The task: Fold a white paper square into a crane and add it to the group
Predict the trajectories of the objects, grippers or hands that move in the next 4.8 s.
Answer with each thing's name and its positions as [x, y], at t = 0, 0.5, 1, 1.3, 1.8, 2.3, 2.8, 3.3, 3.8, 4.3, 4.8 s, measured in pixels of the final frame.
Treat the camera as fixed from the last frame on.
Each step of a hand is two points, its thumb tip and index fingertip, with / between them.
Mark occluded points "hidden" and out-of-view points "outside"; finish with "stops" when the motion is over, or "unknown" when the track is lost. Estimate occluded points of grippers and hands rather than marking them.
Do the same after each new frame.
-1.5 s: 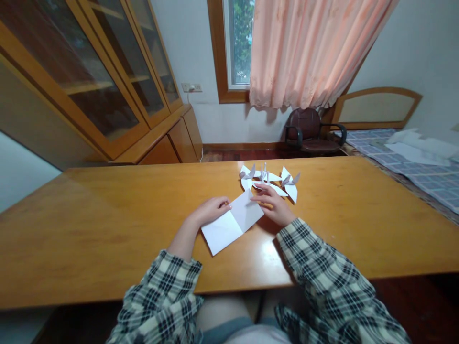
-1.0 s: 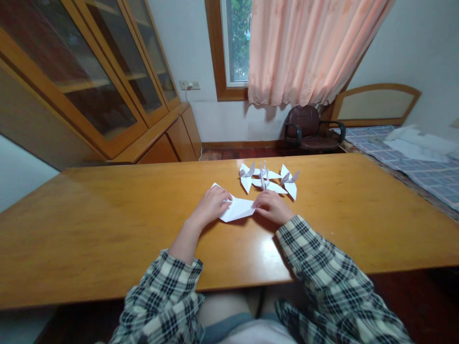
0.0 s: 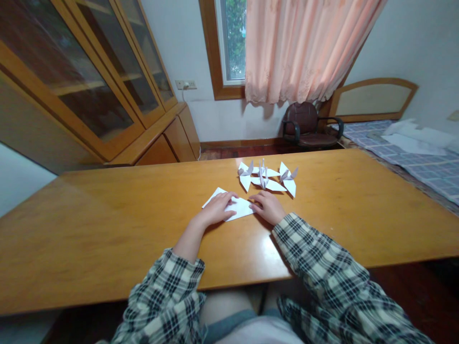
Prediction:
white folded paper sheet: [232, 204] [232, 202] [228, 195] [230, 182] [244, 194] [244, 208] [245, 209] [244, 208] [247, 209] [246, 206] [243, 202]
left hand: [234, 213]/[238, 200] [241, 221]/[240, 206] [231, 204]/[230, 209] [225, 187]/[225, 189] [230, 188]/[228, 187] [230, 203]/[226, 211] [229, 204]/[229, 196] [235, 210]/[229, 193] [244, 229]/[243, 214] [245, 222]/[239, 216] [243, 215]/[241, 216]
right hand: [251, 205]/[249, 200] [253, 202]/[251, 203] [260, 189]/[255, 192] [259, 188]/[254, 191] [258, 190]/[258, 183] [255, 203]/[255, 197] [255, 203]/[256, 196] [258, 201]/[258, 197] [259, 200]/[261, 199] [260, 198]/[260, 197] [264, 212]/[256, 203]

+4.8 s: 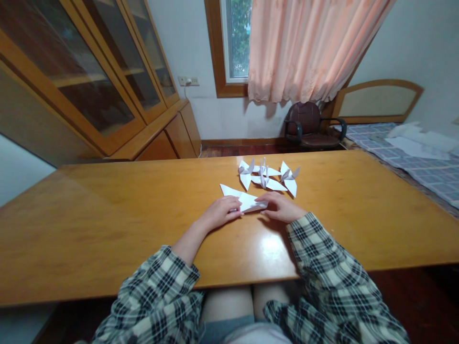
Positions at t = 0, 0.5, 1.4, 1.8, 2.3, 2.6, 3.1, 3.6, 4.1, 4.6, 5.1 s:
left hand: [243, 214]/[241, 215] [241, 210]/[239, 213] [238, 209]/[241, 202] [238, 209]/[244, 199] stops
right hand: [264, 212]/[256, 202] [256, 202]/[260, 206] [251, 198]/[257, 201] [250, 198]/[255, 198] [250, 197]/[254, 196] [251, 196]/[256, 193] [242, 206]/[251, 203] [251, 202]/[260, 200] [264, 197]/[269, 196] [269, 193]/[270, 196] [263, 196]/[266, 198]

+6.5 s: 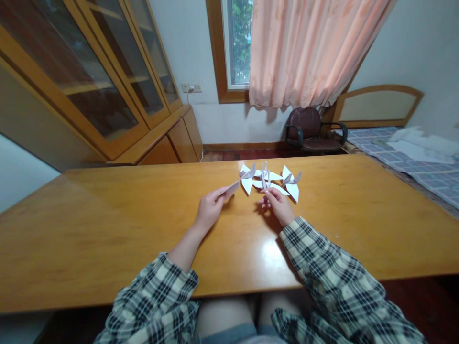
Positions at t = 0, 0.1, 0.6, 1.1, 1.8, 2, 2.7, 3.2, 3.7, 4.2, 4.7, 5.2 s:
white folded paper sheet: [231, 190] [232, 185] [239, 191] [245, 198] [244, 194] [244, 196] [247, 192] [246, 188] [244, 191] [252, 205] stops
left hand: [224, 195]/[230, 189] [227, 192]/[228, 190] [236, 197]/[237, 195] [250, 209]/[247, 210] [248, 206]/[247, 209] [249, 207]/[249, 214] [251, 211]/[252, 216] [246, 204]/[247, 212] [231, 194]/[234, 199] [241, 202]/[244, 208] [242, 202]/[246, 210] [240, 201]/[247, 205]
right hand: [265, 191]/[262, 193] [264, 191]/[261, 194] [259, 196]/[256, 199] [261, 195]/[264, 201] [251, 204]/[252, 217] [251, 204]/[255, 219] [261, 195]/[264, 211] [275, 186]/[275, 198] [265, 196]/[258, 207] [262, 202]/[258, 204] stops

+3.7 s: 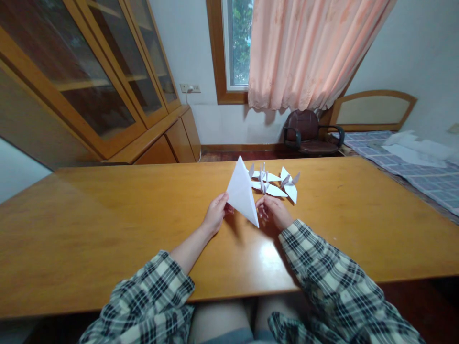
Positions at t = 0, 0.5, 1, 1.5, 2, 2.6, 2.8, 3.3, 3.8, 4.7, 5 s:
white folded paper sheet: [242, 192] [250, 206] [251, 209] [249, 209] [249, 205] [250, 203] [248, 203] [247, 206] [247, 210] [258, 204] [259, 202]
left hand: [228, 194]/[231, 200] [238, 202]/[242, 209] [240, 203]/[244, 211] [238, 202]/[245, 206] [235, 198]/[238, 206] [233, 199]/[235, 208] [232, 198]/[232, 208] [232, 197]/[232, 207] [237, 200]/[236, 205] [246, 210]/[241, 193] [258, 226]/[244, 191]
right hand: [263, 197]/[256, 208] [261, 202]/[256, 205] [261, 203]/[252, 203] [259, 203]/[253, 204] [259, 199]/[254, 202] [258, 198]/[255, 204] [258, 199]/[256, 204] [254, 206]/[251, 203] [250, 210]/[250, 211] [259, 205]/[254, 201] [257, 208]/[251, 196]

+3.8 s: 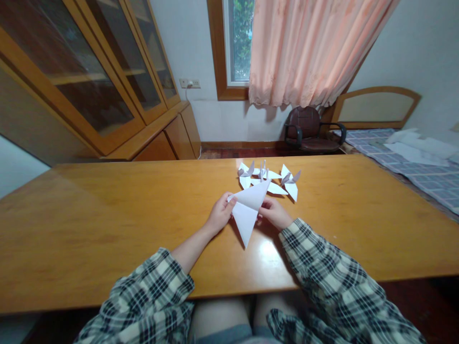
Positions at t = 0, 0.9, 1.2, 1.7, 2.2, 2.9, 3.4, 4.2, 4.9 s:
white folded paper sheet: [247, 208] [259, 202] [260, 200] [261, 204] [253, 208] [253, 214] [248, 221] stops
left hand: [237, 198]/[236, 203] [247, 208]/[242, 191] [259, 224]/[245, 189] [253, 219]/[243, 187] [250, 212]/[243, 186] [256, 215]/[250, 189] [231, 192]/[245, 194] [238, 196]/[244, 200] [240, 197]/[242, 204]
right hand: [251, 208]/[250, 209] [259, 203]/[255, 199] [258, 206]/[252, 194] [252, 208]/[247, 190] [248, 209]/[254, 182] [256, 206]/[250, 186] [250, 214]/[240, 205] [253, 210]/[243, 205] [252, 208]/[245, 205]

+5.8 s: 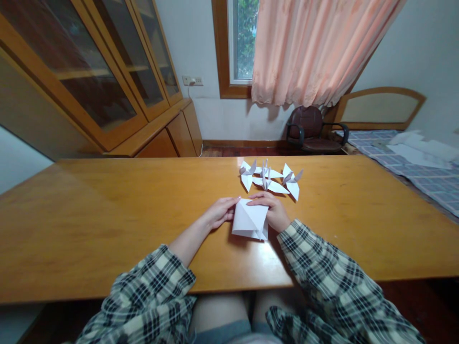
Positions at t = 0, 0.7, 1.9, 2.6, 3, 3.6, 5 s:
white folded paper sheet: [250, 220] [250, 218] [252, 208] [252, 207] [254, 203] [247, 207] [250, 213]
left hand: [242, 198]/[244, 203] [242, 198]/[244, 203] [243, 199]/[241, 203] [247, 200]/[248, 191] [258, 211]/[252, 190] [243, 196]/[248, 193] [243, 204]/[245, 201]
right hand: [252, 206]/[248, 205] [253, 205]/[249, 204] [252, 205]/[252, 208] [256, 204]/[252, 199] [255, 204]/[251, 190] [263, 203]/[250, 193] [263, 190]/[256, 191]

